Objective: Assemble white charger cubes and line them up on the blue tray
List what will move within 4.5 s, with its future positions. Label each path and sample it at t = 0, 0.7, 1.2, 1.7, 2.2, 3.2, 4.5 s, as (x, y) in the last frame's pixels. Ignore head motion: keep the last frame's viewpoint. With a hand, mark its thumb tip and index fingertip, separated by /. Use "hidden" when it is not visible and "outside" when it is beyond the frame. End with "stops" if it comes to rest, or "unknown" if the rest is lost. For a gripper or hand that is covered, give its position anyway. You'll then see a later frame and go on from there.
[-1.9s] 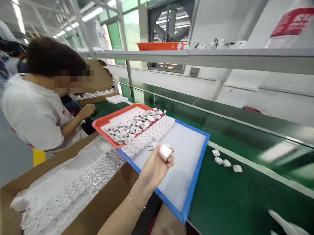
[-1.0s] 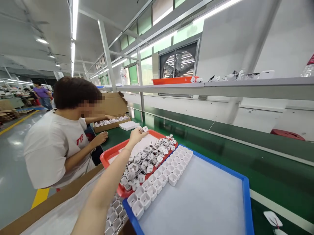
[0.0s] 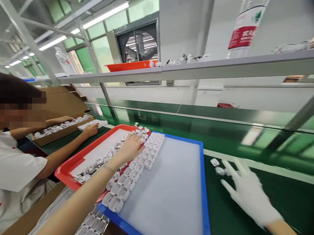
white charger shell: hidden hidden (168, 162) (275, 210) (240, 202) (246, 209) (241, 202)
circuit board with wired plug cap: (229, 172) (247, 193) (262, 205) (272, 212) (255, 199) (256, 216) (266, 221)
left hand: (145, 146)/(145, 145) (153, 170)/(152, 166) (174, 170)/(171, 167) (281, 222)/(286, 204) (259, 214)/(236, 192) (251, 217)/(247, 199) (246, 209)/(242, 193)
right hand: (226, 177)/(223, 163) (262, 198)/(244, 189) (293, 227)/(265, 200) (291, 209)/(269, 195) (273, 203)/(255, 186) (261, 219)/(251, 191) (284, 217)/(260, 209)

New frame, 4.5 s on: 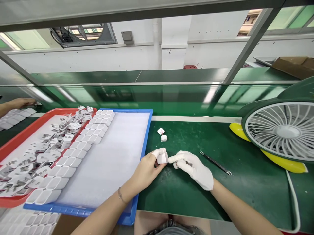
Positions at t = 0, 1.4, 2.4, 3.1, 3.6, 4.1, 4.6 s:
white charger shell: (162, 158) (171, 159) (168, 162) (168, 161) (170, 162) (164, 158) (146, 146)
circuit board with wired plug cap: (176, 164) (177, 160) (170, 152) (170, 158) (174, 162) (167, 154) (142, 140)
left hand: (164, 162)/(165, 151) (169, 165)/(174, 155) (172, 161)/(167, 161) (170, 166)/(171, 159) (168, 167)/(172, 166) (168, 162)/(164, 150) (144, 140)/(148, 141)
right hand: (177, 162)/(168, 161) (176, 162)/(168, 145) (170, 164)/(171, 156) (175, 167)/(172, 154) (174, 160)/(173, 156) (179, 150)/(178, 152) (185, 147)/(182, 141)

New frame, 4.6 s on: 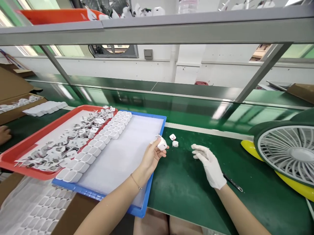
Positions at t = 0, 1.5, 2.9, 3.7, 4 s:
white charger shell: (162, 144) (162, 149) (164, 152) (170, 159) (168, 156)
circuit board with wired plug cap: (159, 138) hidden (161, 145) (163, 148) (164, 147)
left hand: (161, 139)/(164, 141) (169, 151)/(168, 151) (162, 145)/(165, 151) (167, 151)/(170, 156) (165, 148)/(169, 156)
right hand: (197, 152)/(194, 147) (164, 139)/(165, 128) (165, 189)/(162, 183) (189, 183)/(202, 158) (173, 191)/(184, 180)

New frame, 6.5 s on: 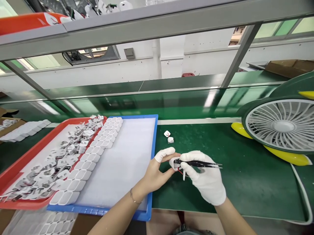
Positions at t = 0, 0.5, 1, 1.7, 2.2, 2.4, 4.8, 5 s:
white charger shell: (175, 163) (173, 161) (175, 165) (172, 159) (147, 144) (147, 144) hidden hidden
circuit board with wired plug cap: (183, 171) (179, 169) (182, 173) (178, 168) (141, 142) (141, 142) hidden hidden
black tweezers: (199, 164) (211, 169) (198, 164) (236, 168) (208, 167) (210, 167) hidden hidden
left hand: (176, 168)/(173, 151) (172, 167)/(166, 154) (175, 169)/(169, 154) (172, 163)/(172, 151) (144, 140)/(146, 142) (142, 141)/(144, 141) (106, 149)/(108, 150) (109, 147)/(111, 148)
right hand: (183, 163)/(184, 160) (189, 164)/(191, 163) (184, 164)/(184, 166) (217, 161)/(220, 160) (202, 165)/(210, 175) (203, 162)/(210, 173) (188, 153)/(180, 147) (170, 146)/(164, 141)

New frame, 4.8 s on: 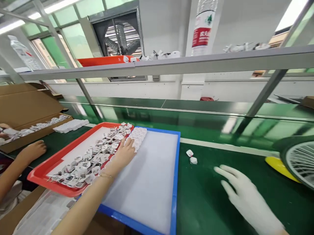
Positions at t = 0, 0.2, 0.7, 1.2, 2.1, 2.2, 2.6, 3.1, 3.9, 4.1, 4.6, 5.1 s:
white charger shell: hidden hidden (192, 175) (198, 164) (206, 176) (207, 177) (213, 183) (210, 179) (205, 175) (205, 174) (208, 174) (201, 169)
circuit board with wired plug cap: (191, 157) (190, 154) (226, 163) (222, 169) (217, 181) (217, 183) (217, 187) (203, 168) (195, 166) (195, 166) (197, 167) (189, 160)
left hand: (135, 152)/(136, 153) (138, 151)/(139, 152) (202, 182)/(200, 167) (207, 171)/(201, 161) (208, 182)/(210, 169) (208, 182)/(210, 170) (211, 188)/(219, 180) (215, 176)/(208, 175) (205, 166)/(207, 173) (205, 166)/(208, 173) (206, 165)/(211, 172) (214, 177)/(212, 180)
right hand: (218, 177)/(209, 168) (197, 164)/(191, 158) (241, 164)/(227, 156) (233, 161)/(218, 160) (221, 181)/(221, 163) (220, 182)/(220, 162) (217, 185)/(215, 162) (213, 186)/(221, 171) (209, 181)/(209, 166) (208, 181)/(209, 165) (211, 177)/(209, 167) (190, 171)/(188, 152)

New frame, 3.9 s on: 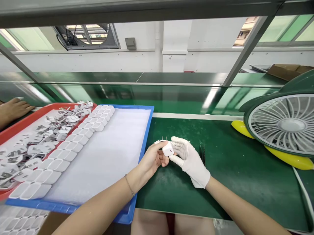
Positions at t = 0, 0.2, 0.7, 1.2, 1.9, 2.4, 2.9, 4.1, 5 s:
black tweezers: (203, 155) (203, 155) (203, 155) (203, 155) (195, 151) (165, 168) (167, 166) (161, 142) (165, 159)
white charger shell: (168, 149) (168, 149) (170, 149) (161, 145) (147, 137) (145, 136) (149, 137) (152, 136) (144, 135)
circuit board with wired plug cap: (163, 142) (164, 141) (165, 142) (154, 138) (137, 131) (135, 131) (138, 130) (142, 130) (137, 129)
left hand: (168, 141)/(171, 148) (168, 141)/(172, 148) (168, 140)/(174, 146) (175, 151)/(175, 153) (140, 129)/(148, 132) (138, 129)/(145, 131) (143, 131)/(149, 131) (152, 131)/(158, 133) (138, 125)/(144, 130)
right hand: (170, 155)/(173, 139) (170, 155)/(173, 139) (172, 152)/(171, 141) (147, 150)/(146, 128) (192, 136)/(183, 135) (153, 142)/(150, 146) (155, 142)/(152, 148) (154, 140)/(158, 150) (154, 141)/(154, 149)

